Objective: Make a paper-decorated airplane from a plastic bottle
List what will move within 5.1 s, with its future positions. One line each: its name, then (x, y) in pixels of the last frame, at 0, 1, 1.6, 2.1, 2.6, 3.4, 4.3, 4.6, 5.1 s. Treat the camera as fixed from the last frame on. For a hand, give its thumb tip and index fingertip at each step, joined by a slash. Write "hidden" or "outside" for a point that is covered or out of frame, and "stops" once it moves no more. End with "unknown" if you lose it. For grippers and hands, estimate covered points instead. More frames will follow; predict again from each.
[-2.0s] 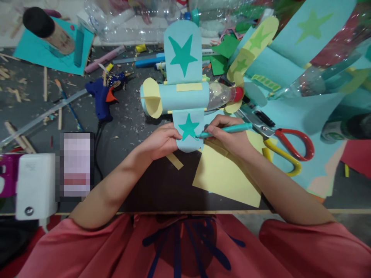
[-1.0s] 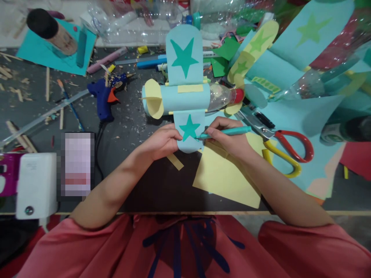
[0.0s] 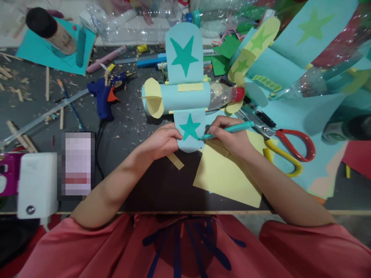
teal marker pen: (228, 130) (234, 124) (233, 128) (228, 129) (230, 128) (230, 129) (230, 130) (231, 130) (259, 103)
right hand: (208, 130)/(214, 137) (216, 120)/(219, 126) (212, 120)/(212, 128) (208, 127)/(209, 133) (213, 129)/(212, 135) (211, 129)/(211, 135) (212, 131)/(211, 137) (211, 130)/(212, 137) (230, 104)/(229, 98)

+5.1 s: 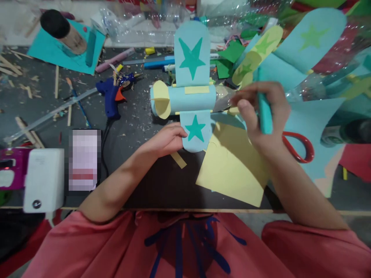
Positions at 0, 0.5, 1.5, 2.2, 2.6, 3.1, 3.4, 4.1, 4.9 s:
bottle airplane with teal stars: (194, 98) (193, 70) (203, 112) (195, 110) stops
teal marker pen: (263, 104) (253, 85) hidden (241, 102) (243, 100) (230, 111) (229, 111) (223, 115) (224, 113)
left hand: (189, 135)/(188, 129) (168, 115)/(182, 105) (164, 120)/(161, 106) (157, 112)/(151, 103) (181, 129)/(182, 105) (181, 133)/(180, 109) (178, 132)/(181, 111) stops
right hand: (235, 105)/(234, 99) (217, 103)/(239, 85) unknown

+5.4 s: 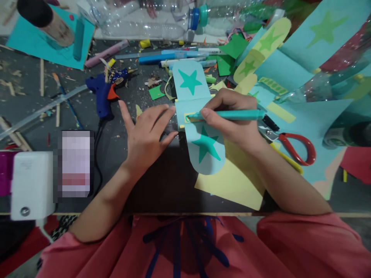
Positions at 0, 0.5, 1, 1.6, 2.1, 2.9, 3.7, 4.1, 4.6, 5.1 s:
teal marker pen: (227, 115) (226, 116) (227, 115) (228, 114) (230, 113) (229, 117) (233, 114) stops
right hand: (196, 112)/(208, 123) (194, 115)/(208, 123) (196, 113)/(210, 123) (198, 113)/(212, 123) (197, 111)/(213, 121) (200, 116)/(209, 126) (204, 111)/(214, 121) (202, 115)/(210, 123) (202, 114)/(216, 123) (205, 110)/(214, 121)

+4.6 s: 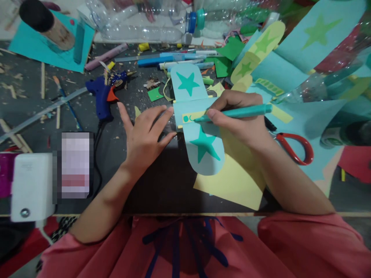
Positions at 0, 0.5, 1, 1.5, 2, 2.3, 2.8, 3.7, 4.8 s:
right hand: (199, 115)/(214, 123) (202, 111)/(211, 121) (199, 111)/(212, 122) (198, 114)/(214, 123) (201, 113)/(212, 124) (200, 112)/(212, 122) (204, 112)/(214, 122) (201, 111)/(207, 119) (203, 109)/(207, 116)

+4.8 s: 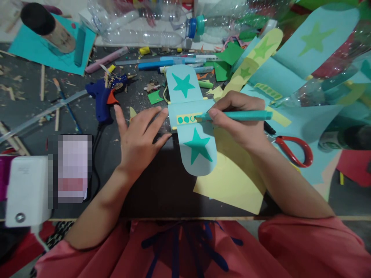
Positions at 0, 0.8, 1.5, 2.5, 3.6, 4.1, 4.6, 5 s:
teal marker pen: (234, 116) (230, 118) (231, 117) (245, 110) (240, 111) (244, 110) (240, 113) (241, 113)
right hand: (204, 114)/(208, 119) (200, 117)/(206, 123) (202, 114)/(211, 124) (213, 104)/(225, 116) (208, 108)/(222, 119) (210, 106)/(224, 120) (206, 112)/(221, 123) (207, 109)/(222, 122)

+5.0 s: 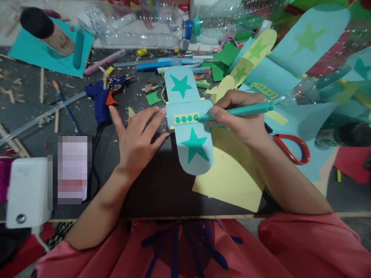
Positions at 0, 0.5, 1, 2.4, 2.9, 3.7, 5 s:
bottle airplane with teal stars: (185, 114) (185, 113) (185, 114) (185, 113) (185, 113) (185, 113) (195, 116)
left hand: (163, 132)/(170, 109) (164, 132)/(170, 109) (164, 132)/(169, 108) (164, 132)/(169, 109) (165, 131)/(168, 111) (165, 132)/(170, 109) (155, 130)/(143, 97)
right hand: (203, 108)/(219, 121) (204, 108)/(219, 121) (207, 105)/(218, 118) (209, 103)/(218, 117) (206, 110)/(219, 121) (209, 107)/(223, 118) (218, 125)/(222, 117)

